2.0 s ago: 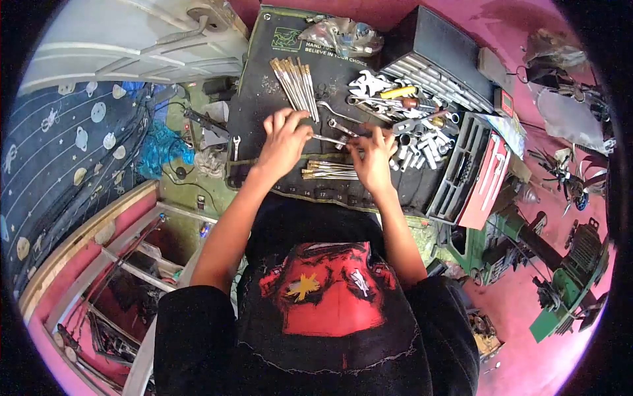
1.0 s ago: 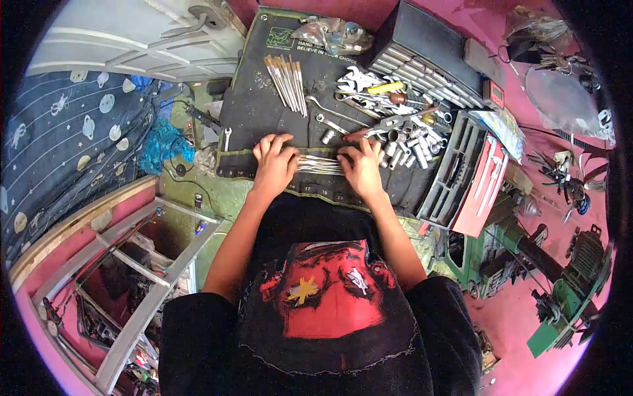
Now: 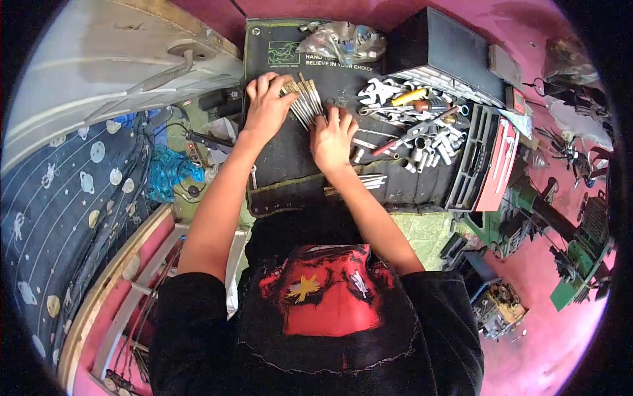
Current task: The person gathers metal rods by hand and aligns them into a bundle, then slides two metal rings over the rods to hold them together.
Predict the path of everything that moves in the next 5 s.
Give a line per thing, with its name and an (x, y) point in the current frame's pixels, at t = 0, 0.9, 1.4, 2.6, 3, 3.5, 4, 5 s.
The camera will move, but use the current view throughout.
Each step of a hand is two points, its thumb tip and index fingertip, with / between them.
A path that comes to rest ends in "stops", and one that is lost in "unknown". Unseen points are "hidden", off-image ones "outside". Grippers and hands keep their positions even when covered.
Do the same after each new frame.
thin metal rod: (298, 112) (307, 125) (353, 178) hidden hidden hidden hidden hidden
thin metal rod: hidden hidden hidden hidden hidden (295, 110) (310, 118) (357, 174)
left hand: (290, 101)/(298, 93) (291, 123)/(289, 115) (336, 183)/(334, 177) (318, 169)/(316, 163) (288, 118)/(292, 107) (286, 98)/(290, 94) (292, 114)/(292, 107) (339, 184)/(337, 178)
right hand: (318, 125)/(320, 120) (329, 137)/(330, 130) (371, 181)/(371, 174) (351, 168)/(353, 160) (319, 137)/(322, 129) (311, 127)/(315, 120) (331, 132)/(333, 124) (379, 176)/(378, 172)

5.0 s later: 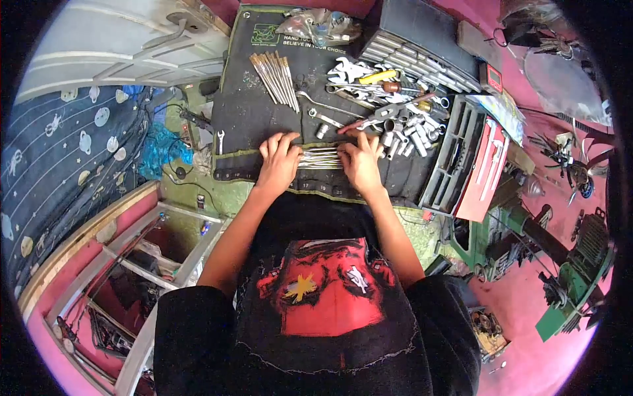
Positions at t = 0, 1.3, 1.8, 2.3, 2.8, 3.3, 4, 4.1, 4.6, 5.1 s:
thin metal rod: hidden hidden (266, 83) (267, 88) (306, 135) (320, 150) hidden hidden hidden hidden
left hand: (300, 158)/(299, 152) (253, 79)/(259, 72) (256, 79)/(260, 70) (254, 87)/(254, 76) (287, 138)/(284, 131) (301, 158)/(299, 152) (275, 135)/(275, 130) (271, 125)/(271, 119) (261, 77)/(263, 70) (270, 65)/(276, 62)
right hand: (342, 155)/(341, 150) (272, 104)/(276, 96) (271, 102)/(277, 93) (281, 102)/(285, 94) (330, 142)/(330, 136) (344, 156)/(341, 149) (312, 139)/(314, 133) (305, 132)/(307, 126) (285, 103)/(288, 96) (283, 90)/(289, 88)

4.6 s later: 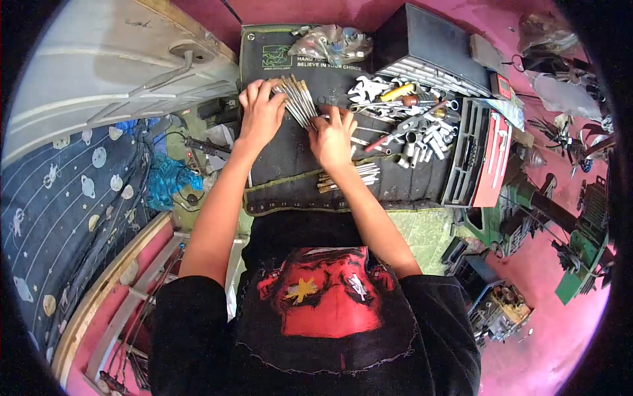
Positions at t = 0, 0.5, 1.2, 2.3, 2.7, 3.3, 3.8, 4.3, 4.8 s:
thin metal rod: hidden hidden (293, 111) (346, 171) (346, 172) hidden hidden hidden hidden
thin metal rod: hidden hidden hidden hidden hidden hidden hidden (299, 103) (321, 118)
left hand: (283, 105)/(284, 98) (288, 90)/(294, 86) (281, 107)/(282, 101) (332, 185)/(330, 180) (331, 183)/(327, 177) (294, 128)/(297, 117) (289, 83)/(295, 75) (288, 79)/(291, 75) (288, 106)/(289, 100)
right hand: (312, 129)/(314, 122) (306, 115)/(311, 112) (310, 127)/(314, 120) (366, 178)/(365, 171) (364, 175)/(364, 166) (333, 149)/(337, 142) (315, 131)/(322, 123) (315, 128)/(322, 122) (346, 135)/(350, 129)

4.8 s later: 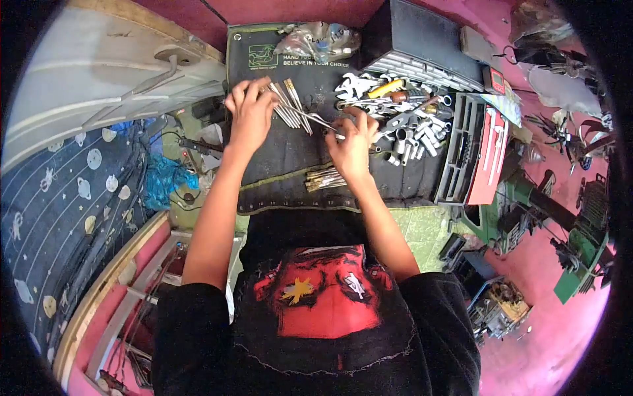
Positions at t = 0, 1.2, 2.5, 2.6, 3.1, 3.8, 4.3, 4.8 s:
thin metal rod: (307, 117) (342, 169) hidden hidden hidden hidden hidden hidden
thin metal rod: hidden hidden hidden hidden (270, 107) (318, 171) (339, 169) (337, 171)
left hand: (274, 105)/(274, 99) (314, 185)/(312, 179) (254, 96)/(260, 89) (255, 96)/(261, 88) (252, 100)/(252, 93) (294, 178)/(293, 170) (317, 188)/(316, 183) (313, 190)/(309, 181)
right hand: (332, 134)/(336, 127) (374, 167)/(371, 160) (288, 124)/(294, 116) (288, 120)/(294, 115) (291, 123)/(295, 115) (340, 173)/(343, 165) (358, 177)/(359, 169) (362, 173)/(364, 165)

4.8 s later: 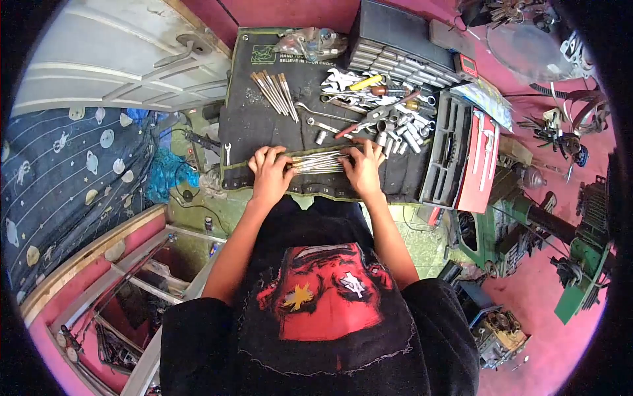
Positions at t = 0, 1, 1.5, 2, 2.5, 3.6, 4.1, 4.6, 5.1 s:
thin metal rod: hidden hidden hidden (265, 92) (285, 130) (316, 155) hidden hidden hidden
left hand: (293, 172)/(289, 162) (249, 98)/(253, 88) (255, 86)/(260, 78) (254, 89)/(257, 82) (265, 131)/(260, 123) (297, 169)/(292, 161) (271, 148)/(270, 141) (249, 105)/(251, 97) (250, 81)/(255, 71)
right hand: (341, 160)/(344, 153) (277, 119)/(280, 112) (277, 109)/(280, 104) (277, 106)/(283, 101) (306, 137)/(307, 131) (340, 157)/(340, 151) (318, 148)/(322, 140) (282, 121)/(286, 114) (274, 105)/(279, 98)

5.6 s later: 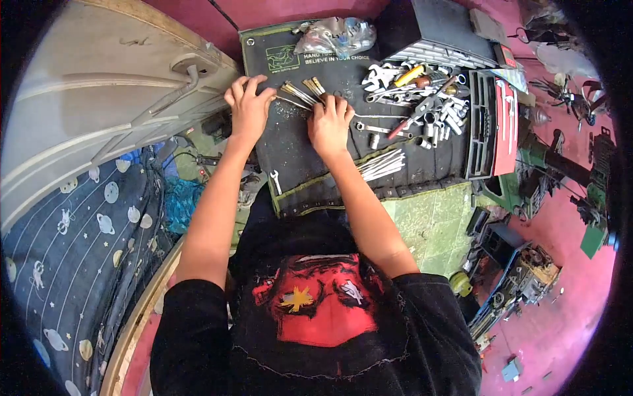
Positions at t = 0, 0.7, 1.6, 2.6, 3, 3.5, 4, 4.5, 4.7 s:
thin metal rod: (292, 102) (310, 136) (375, 161) hidden hidden hidden hidden hidden hidden
thin metal rod: hidden hidden hidden hidden hidden (302, 99) (307, 114) (355, 144) (372, 158)
left hand: (272, 98)/(273, 93) (282, 138)/(281, 134) (358, 180)/(356, 172) (306, 143)/(306, 134) (283, 104)/(285, 91) (282, 93)/(283, 85) (282, 104)/(282, 97) (330, 152)/(328, 146) (351, 171)/(349, 165)
right hand: (315, 114)/(319, 108) (332, 145)/(335, 135) (398, 160)/(396, 155) (355, 148)/(358, 138) (328, 126)/(331, 117) (326, 116)/(330, 109) (334, 120)/(337, 113) (382, 146)/(382, 138) (397, 155)/(397, 148)

